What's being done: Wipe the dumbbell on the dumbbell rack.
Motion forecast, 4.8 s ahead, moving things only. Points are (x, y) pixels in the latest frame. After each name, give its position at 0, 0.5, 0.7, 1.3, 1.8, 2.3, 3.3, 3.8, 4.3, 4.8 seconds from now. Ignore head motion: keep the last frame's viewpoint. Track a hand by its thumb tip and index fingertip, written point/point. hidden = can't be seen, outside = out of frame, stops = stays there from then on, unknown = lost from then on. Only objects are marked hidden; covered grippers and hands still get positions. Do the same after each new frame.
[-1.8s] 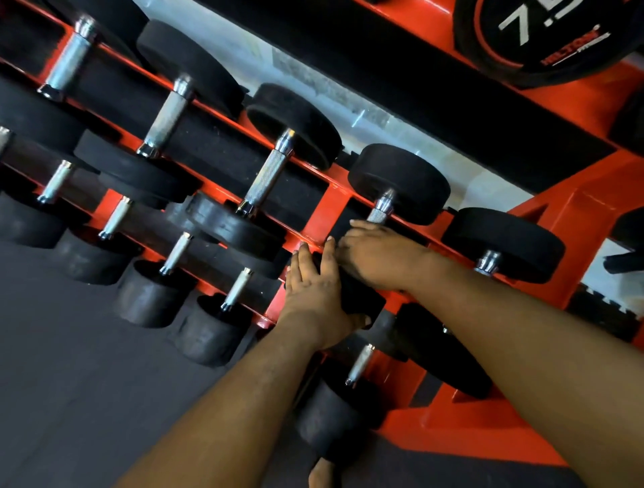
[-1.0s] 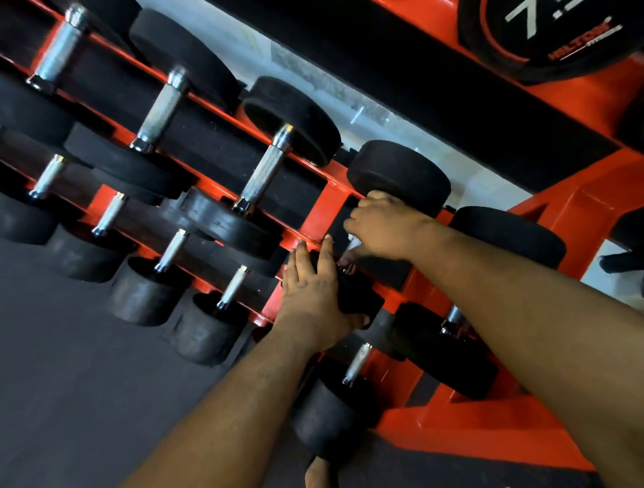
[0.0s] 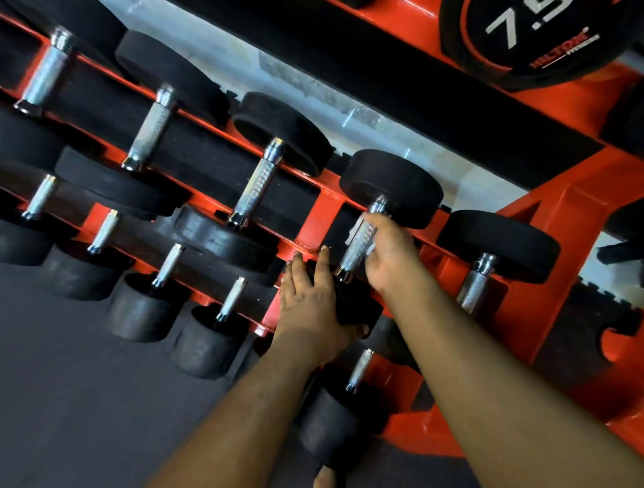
white wet wipe: (357, 230) (354, 225) (374, 241) (365, 255) (346, 268) (355, 226) (357, 241) (370, 218) (346, 247) (378, 238)
right hand: (360, 218)/(359, 220) (363, 207)/(356, 216) (362, 208)/(363, 215) (353, 224)/(352, 231) (333, 258)/(338, 265) (372, 252)/(344, 230) (385, 267)/(351, 249) (385, 256)/(356, 220) (355, 280)/(331, 272) (367, 238)/(365, 223)

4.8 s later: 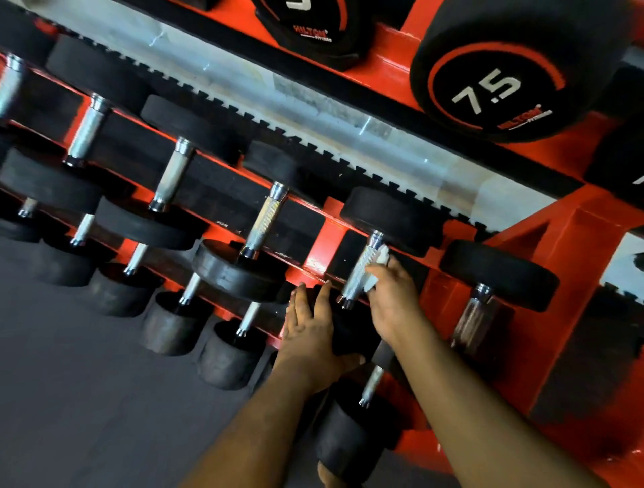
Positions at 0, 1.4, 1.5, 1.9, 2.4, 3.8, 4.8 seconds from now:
white wet wipe: (377, 267) (242, 228) (231, 234) (251, 229) (256, 225) (262, 240) (283, 232)
left hand: (364, 355)/(323, 276) (255, 285)/(201, 234) (255, 285)/(198, 228) (256, 289)/(202, 224) (251, 287)/(206, 223) stops
right hand: (367, 267)/(365, 252) (262, 239)/(238, 220) (248, 242)/(225, 232) (269, 258)/(242, 241) (275, 238)/(249, 230) (285, 262)/(256, 256) (284, 229)/(279, 221)

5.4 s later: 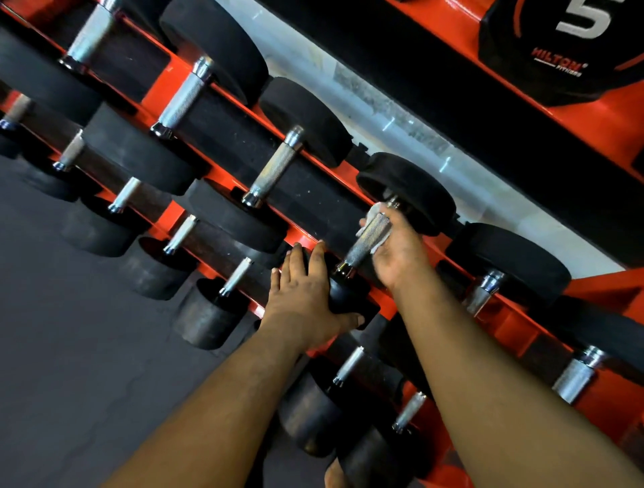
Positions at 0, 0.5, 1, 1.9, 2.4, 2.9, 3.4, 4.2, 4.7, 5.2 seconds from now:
white wet wipe: (375, 225) (360, 246) (355, 273) (357, 241) (375, 216) (392, 253) (376, 225) (360, 262) (376, 280) (289, 174)
left hand: (363, 316)/(317, 234) (364, 317)/(317, 234) (364, 319)/(317, 235) (363, 317)/(317, 233) (363, 314)/(315, 233) (363, 312)/(315, 234) (364, 313)/(315, 234) (364, 318)/(316, 234) (355, 313)/(310, 230) (257, 222)/(209, 156)
right hand: (373, 210)/(369, 215) (356, 220)/(349, 235) (354, 273)/(342, 275) (360, 267)/(345, 244) (393, 250)/(359, 218) (408, 241)/(396, 233) (372, 208)/(368, 213) (355, 271)/(344, 254) (389, 291)/(352, 278) (283, 175)/(281, 166)

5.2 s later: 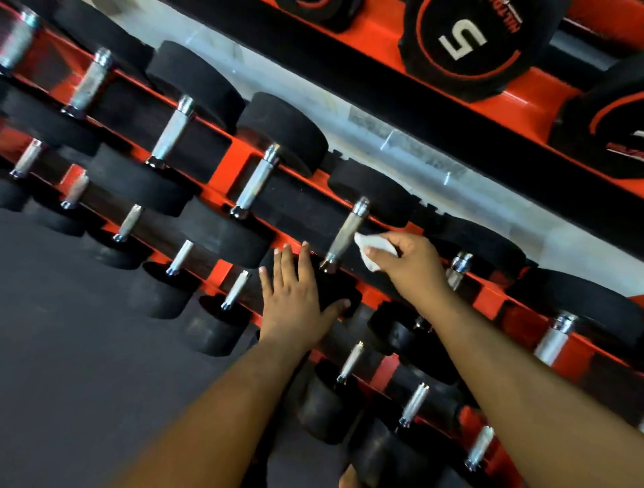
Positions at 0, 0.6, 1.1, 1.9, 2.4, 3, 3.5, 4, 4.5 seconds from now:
white wet wipe: (373, 249) (344, 222) (333, 243) (368, 258) (335, 249) (327, 242) (346, 263) (334, 236) (331, 248)
right hand: (368, 250)/(365, 242) (343, 252)/(339, 227) (351, 264)/(326, 242) (373, 245)/(364, 240) (326, 230)/(324, 239) (323, 230)/(321, 241) (335, 265)/(336, 275) (347, 262)/(326, 247) (341, 270)/(316, 265)

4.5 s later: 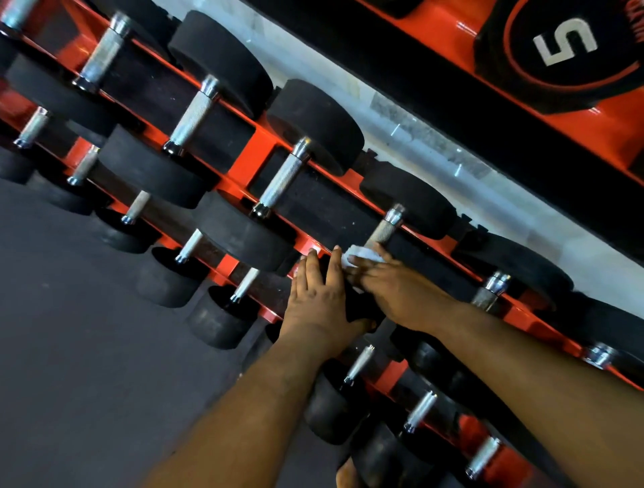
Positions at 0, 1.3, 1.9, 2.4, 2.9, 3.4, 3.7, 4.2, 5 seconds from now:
white wet wipe: (360, 259) (361, 267) (365, 241) (373, 270) (361, 240) (361, 252) (358, 257) (394, 234) (355, 252)
right hand: (371, 284)/(341, 274) (354, 248)/(353, 249) (363, 225)/(363, 224) (356, 264)/(354, 270) (374, 263)/(348, 244) (381, 278)/(353, 259) (373, 289)/(344, 269) (377, 230)/(376, 225) (346, 246)/(344, 252)

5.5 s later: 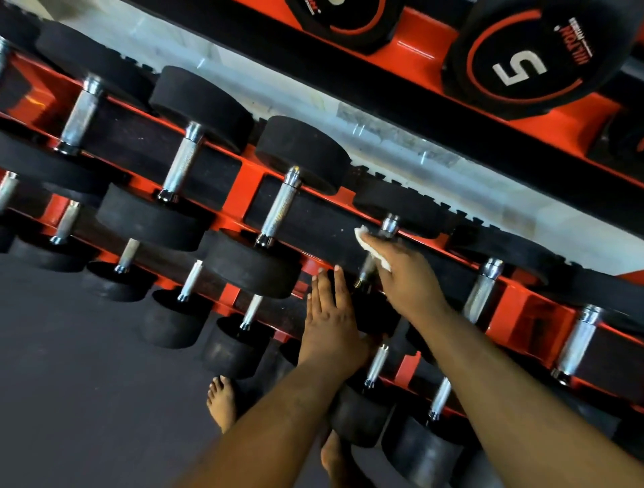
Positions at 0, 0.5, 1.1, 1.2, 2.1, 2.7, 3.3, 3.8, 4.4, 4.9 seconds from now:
white wet wipe: (370, 247) (370, 264) (263, 219) (269, 213) (269, 221) (271, 207) (273, 194) (306, 223) (273, 190) (277, 209)
left hand: (384, 324)/(330, 262) (364, 309)/(327, 249) (278, 280)/(214, 220) (279, 281)/(217, 220) stops
right hand: (379, 258)/(359, 231) (381, 274)/(355, 249) (277, 239)/(253, 226) (294, 228)/(265, 209) (298, 238)/(275, 225) (262, 233)/(264, 236) (293, 206)/(276, 192) (305, 226)/(299, 209) (269, 173)/(266, 176) (264, 186)/(269, 193)

